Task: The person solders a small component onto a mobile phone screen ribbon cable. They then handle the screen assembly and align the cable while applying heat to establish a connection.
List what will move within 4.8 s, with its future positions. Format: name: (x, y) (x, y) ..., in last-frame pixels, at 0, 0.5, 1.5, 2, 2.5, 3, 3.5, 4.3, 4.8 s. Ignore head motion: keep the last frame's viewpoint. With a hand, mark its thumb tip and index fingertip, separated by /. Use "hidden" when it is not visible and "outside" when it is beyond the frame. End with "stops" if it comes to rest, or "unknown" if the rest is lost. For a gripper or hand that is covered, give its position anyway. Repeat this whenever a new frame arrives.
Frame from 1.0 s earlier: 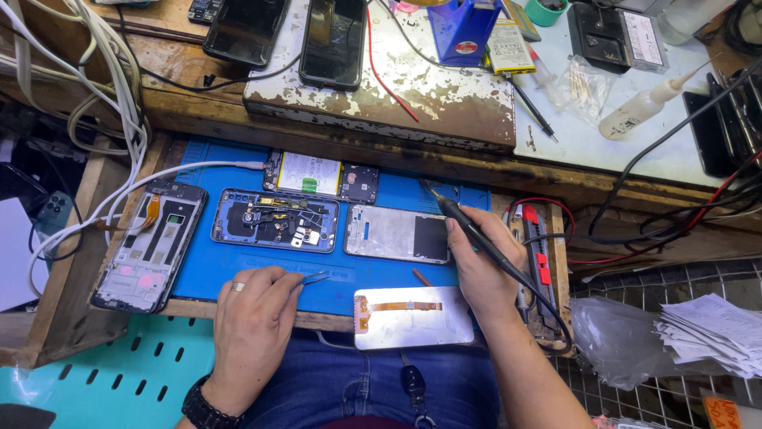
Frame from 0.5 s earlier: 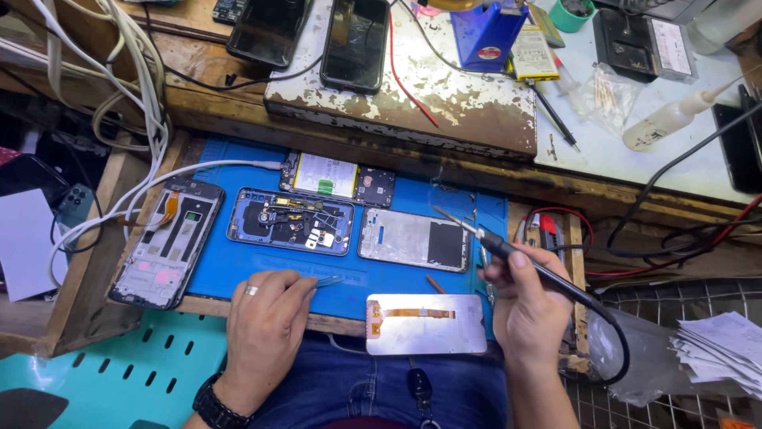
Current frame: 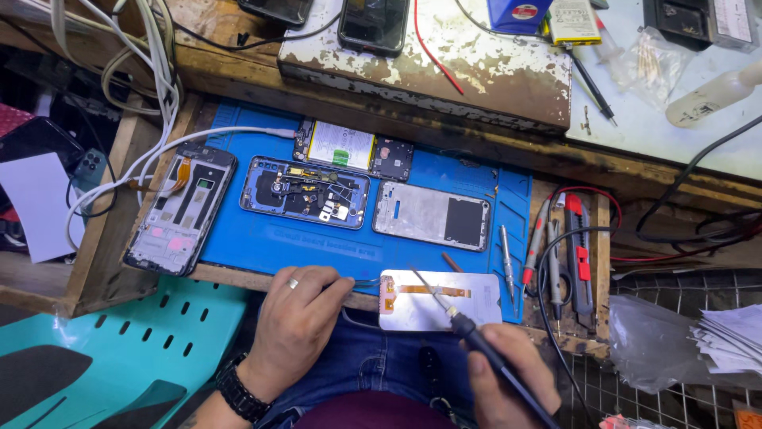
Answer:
black-handled soldering iron: (481, 346) (450, 364) (445, 360) stops
right hand: (475, 354)/(489, 332) (443, 366)/(458, 348) (435, 364)/(450, 345) stops

